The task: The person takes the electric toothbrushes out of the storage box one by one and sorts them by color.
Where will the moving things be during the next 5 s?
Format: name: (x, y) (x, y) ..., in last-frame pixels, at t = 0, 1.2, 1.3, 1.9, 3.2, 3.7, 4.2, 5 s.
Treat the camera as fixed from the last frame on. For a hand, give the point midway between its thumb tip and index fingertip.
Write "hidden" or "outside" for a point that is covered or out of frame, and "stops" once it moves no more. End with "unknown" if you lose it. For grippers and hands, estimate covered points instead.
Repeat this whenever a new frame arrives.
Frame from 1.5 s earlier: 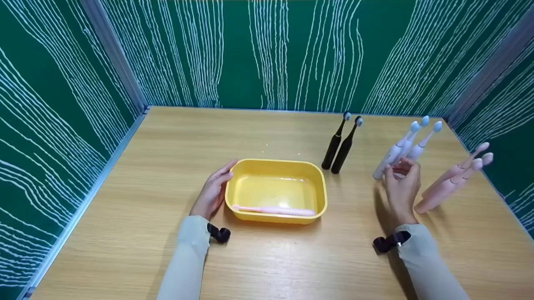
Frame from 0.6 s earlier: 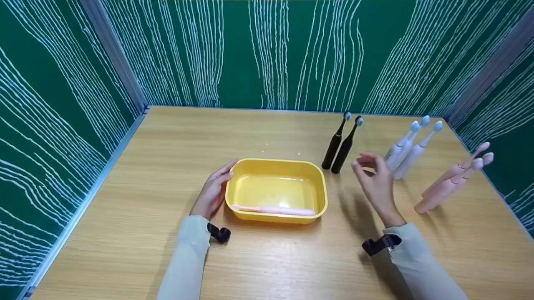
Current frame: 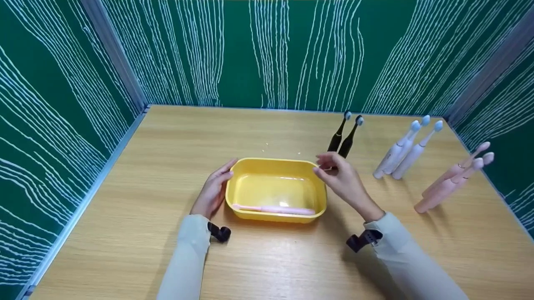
pink electric toothbrush: (274, 210) (274, 210) (274, 210) (274, 210) (274, 210) (275, 210) (276, 209) (278, 199)
right hand: (327, 162) (292, 192) (291, 194) (293, 206) (295, 208) (296, 207) (296, 208) (298, 201)

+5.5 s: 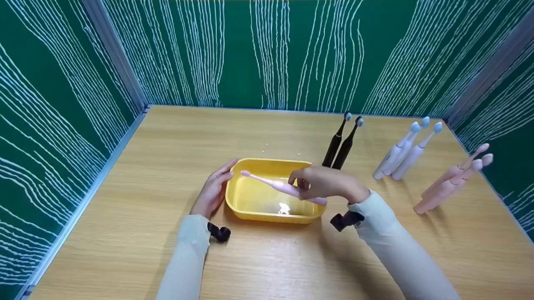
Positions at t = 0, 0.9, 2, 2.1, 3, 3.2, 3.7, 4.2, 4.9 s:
pink electric toothbrush: (285, 187) (311, 174) (381, 172) (387, 174) (400, 177) (402, 177) (406, 179) (411, 183) (421, 188)
right hand: (305, 192) (329, 182) (391, 182) (396, 184) (410, 188) (411, 187) (412, 187) (417, 191) (427, 197)

